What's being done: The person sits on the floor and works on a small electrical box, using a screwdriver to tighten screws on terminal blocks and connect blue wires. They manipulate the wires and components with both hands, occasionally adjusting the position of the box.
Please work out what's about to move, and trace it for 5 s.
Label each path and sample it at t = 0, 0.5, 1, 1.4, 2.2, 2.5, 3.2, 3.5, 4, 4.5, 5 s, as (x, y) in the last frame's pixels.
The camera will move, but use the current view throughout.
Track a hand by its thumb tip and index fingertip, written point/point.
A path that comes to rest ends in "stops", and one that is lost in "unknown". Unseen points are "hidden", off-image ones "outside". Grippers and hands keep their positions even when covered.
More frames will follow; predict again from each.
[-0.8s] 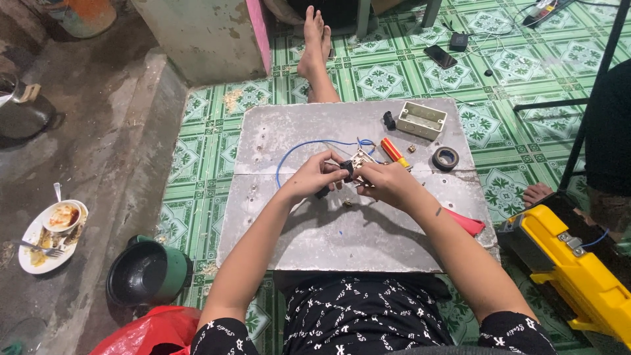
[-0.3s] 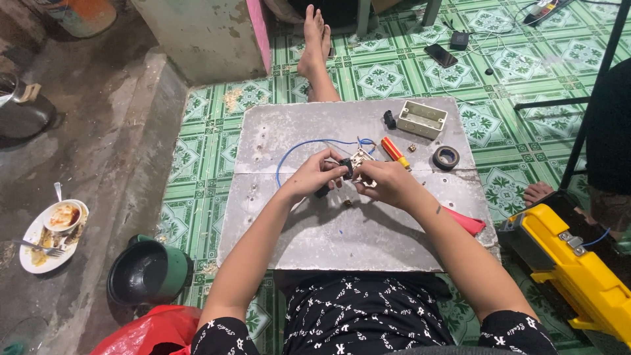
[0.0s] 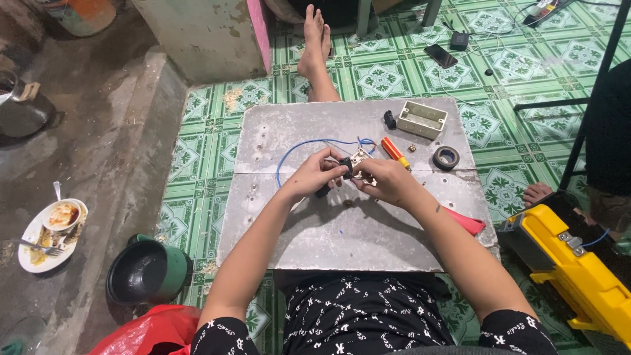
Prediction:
left hand: (346, 170)/(342, 162) (345, 170)/(342, 163) (345, 179)/(342, 170) stops

